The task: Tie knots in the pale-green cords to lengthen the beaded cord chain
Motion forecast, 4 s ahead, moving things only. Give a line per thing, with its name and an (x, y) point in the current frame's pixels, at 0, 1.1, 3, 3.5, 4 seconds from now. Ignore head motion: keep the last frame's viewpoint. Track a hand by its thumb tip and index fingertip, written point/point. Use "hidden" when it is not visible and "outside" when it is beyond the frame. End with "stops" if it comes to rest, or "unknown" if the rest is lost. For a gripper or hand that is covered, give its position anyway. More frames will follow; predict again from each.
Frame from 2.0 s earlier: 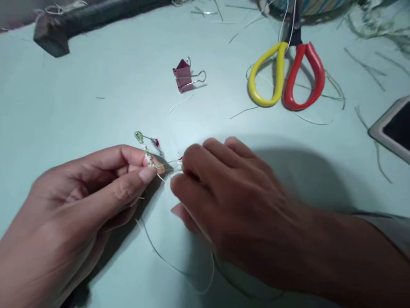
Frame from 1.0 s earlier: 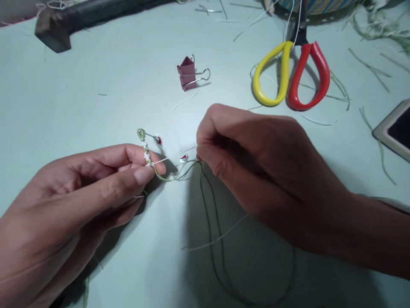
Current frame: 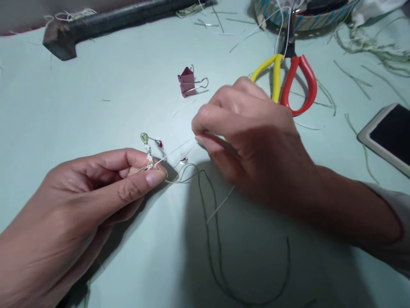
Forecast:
pale-green and white beaded cord chain: (150, 159) (145, 159) (147, 157) (162, 158) (164, 152)
right hand: (213, 127)/(202, 143) (167, 189)/(176, 189) (182, 186)/(191, 190) (187, 171)/(186, 163) (187, 183)/(180, 160)

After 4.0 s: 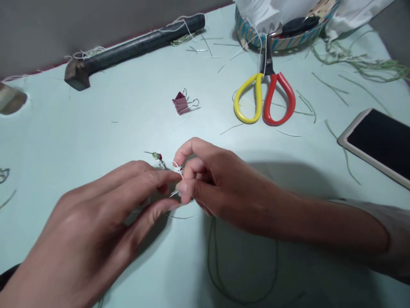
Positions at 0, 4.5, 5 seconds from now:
pale-green and white beaded cord chain: (163, 166) (157, 167) (156, 170)
right hand: (184, 191)/(177, 171) (182, 193)/(178, 196) (178, 204)/(180, 203)

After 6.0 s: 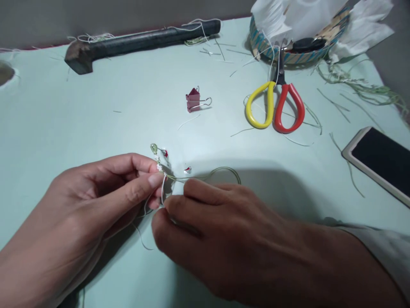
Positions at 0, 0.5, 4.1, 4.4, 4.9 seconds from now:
left hand: (166, 185)/(155, 180) (170, 175)/(158, 188) unknown
right hand: (173, 220)/(166, 238) (216, 108)/(216, 100) (191, 193)/(215, 207) (182, 193)/(213, 207) (178, 184)/(184, 189)

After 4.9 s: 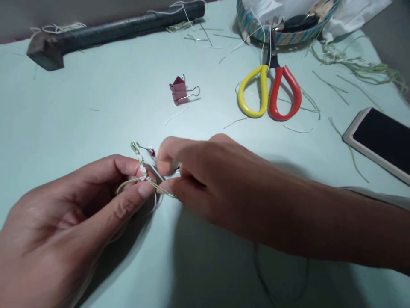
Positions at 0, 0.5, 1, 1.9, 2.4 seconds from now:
right hand: (169, 186)/(174, 191) (182, 189)/(202, 189) (181, 186)/(197, 203) (178, 192)/(177, 201) (178, 175)/(160, 177)

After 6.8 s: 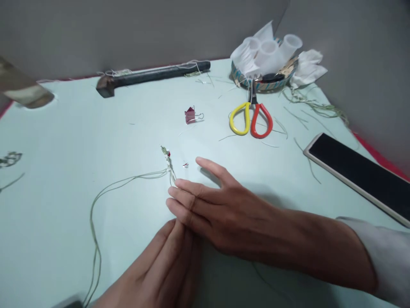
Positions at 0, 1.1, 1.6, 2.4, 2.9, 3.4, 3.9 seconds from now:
left hand: (166, 279)/(196, 245) (156, 303)/(203, 265) unknown
right hand: (191, 211)/(170, 204) (223, 228)/(206, 196) (187, 305)/(169, 243) (187, 168)/(186, 184) (183, 162)/(179, 168) (186, 171)/(179, 182) (180, 166)/(178, 181)

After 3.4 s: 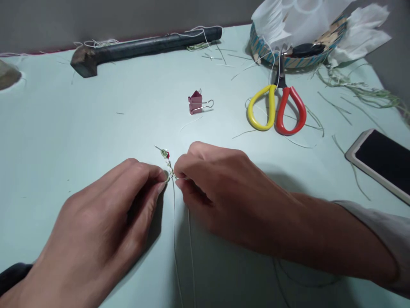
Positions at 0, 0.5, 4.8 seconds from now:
left hand: (163, 189)/(165, 193) (156, 178)/(158, 183) (166, 189)/(155, 181)
right hand: (189, 178)/(181, 192) (182, 174)/(180, 195) (176, 172)/(167, 184)

